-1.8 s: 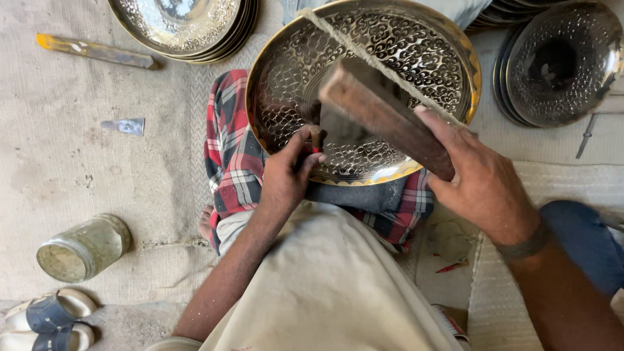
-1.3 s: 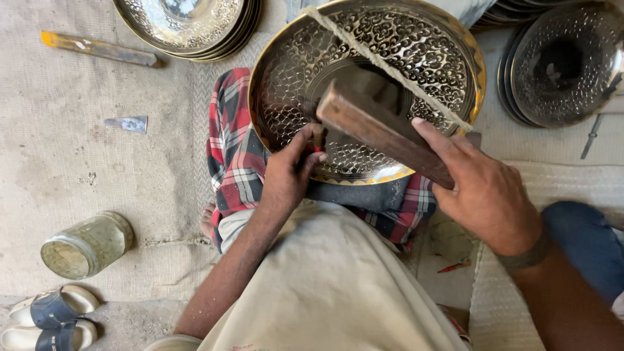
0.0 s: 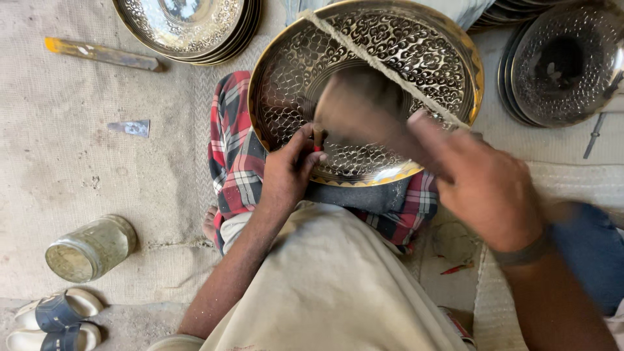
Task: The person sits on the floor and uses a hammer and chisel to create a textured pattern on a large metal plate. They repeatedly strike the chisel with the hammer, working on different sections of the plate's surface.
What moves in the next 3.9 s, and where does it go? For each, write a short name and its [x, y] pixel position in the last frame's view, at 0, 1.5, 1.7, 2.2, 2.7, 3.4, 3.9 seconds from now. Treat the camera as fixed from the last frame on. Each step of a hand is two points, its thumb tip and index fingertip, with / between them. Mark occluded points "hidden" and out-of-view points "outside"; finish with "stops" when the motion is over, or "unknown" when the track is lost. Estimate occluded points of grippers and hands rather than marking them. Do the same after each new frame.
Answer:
wooden mallet bar: [392, 132] [445, 179] [433, 162] [440, 137] [439, 157] [462, 153] [470, 158]
small chisel with red band: [318, 141] [363, 121] [362, 117] [363, 115] [360, 117] [366, 119] [369, 120]
left hand: [321, 156]/[314, 125] [360, 136]/[378, 106] [361, 134]/[376, 105] [360, 131]/[378, 101] [360, 132]/[381, 100] [361, 132]/[385, 102] [359, 132]/[387, 104]
right hand: [429, 171]/[421, 112] [420, 207]/[454, 186] [414, 193]/[452, 166] [441, 182]/[474, 147] [443, 184]/[479, 148] [439, 190]/[474, 161] [435, 190]/[466, 162]

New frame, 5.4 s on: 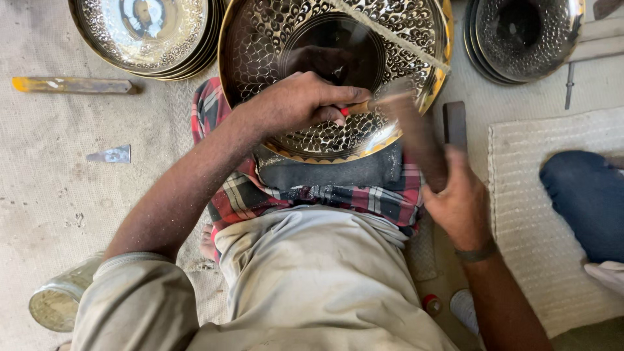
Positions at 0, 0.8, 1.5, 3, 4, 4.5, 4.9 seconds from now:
wooden mallet bar: [419, 141] [428, 125] [467, 122] [446, 50] [407, 97] [422, 46] [407, 105]
small chisel with red band: [351, 110] [347, 108] [345, 108] [294, 111] [307, 126] [309, 124] [310, 130]
large engraved metal plate: [334, 56] [334, 56] [334, 56] [332, 57] [323, 49] stops
left hand: [343, 120]/[372, 93] [344, 123]/[363, 87] [342, 123]/[363, 89] [307, 115]/[292, 83] [316, 135]/[304, 108] stops
right hand: [429, 178]/[457, 143] [433, 166]/[458, 132] [427, 166]/[450, 138] [429, 106]/[469, 62] [414, 121]/[402, 59] [415, 121]/[413, 57] [426, 120]/[415, 59]

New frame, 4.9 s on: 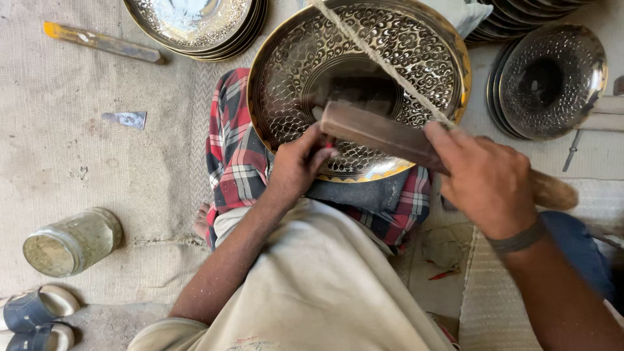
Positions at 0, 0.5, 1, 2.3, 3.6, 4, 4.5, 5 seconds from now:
wooden mallet bar: [424, 148] [405, 129] [473, 105] [497, 183] [451, 176] [461, 173] [422, 148] [435, 122]
small chisel with red band: [329, 143] [331, 137] [333, 136] [369, 141] [371, 140] [374, 136] [357, 122] [355, 119]
left hand: [335, 152]/[330, 126] [336, 151]/[330, 123] [337, 153]/[332, 123] [361, 152]/[383, 129] [361, 148]/[387, 127] [365, 146]/[386, 120] [356, 134]/[361, 108] [355, 134]/[360, 105]
right hand: [437, 166]/[443, 110] [437, 168]/[449, 121] [440, 170]/[450, 126] [425, 208]/[454, 180] [423, 215]/[452, 188] [438, 204]/[474, 182] [429, 190]/[455, 154] [454, 170]/[471, 132]

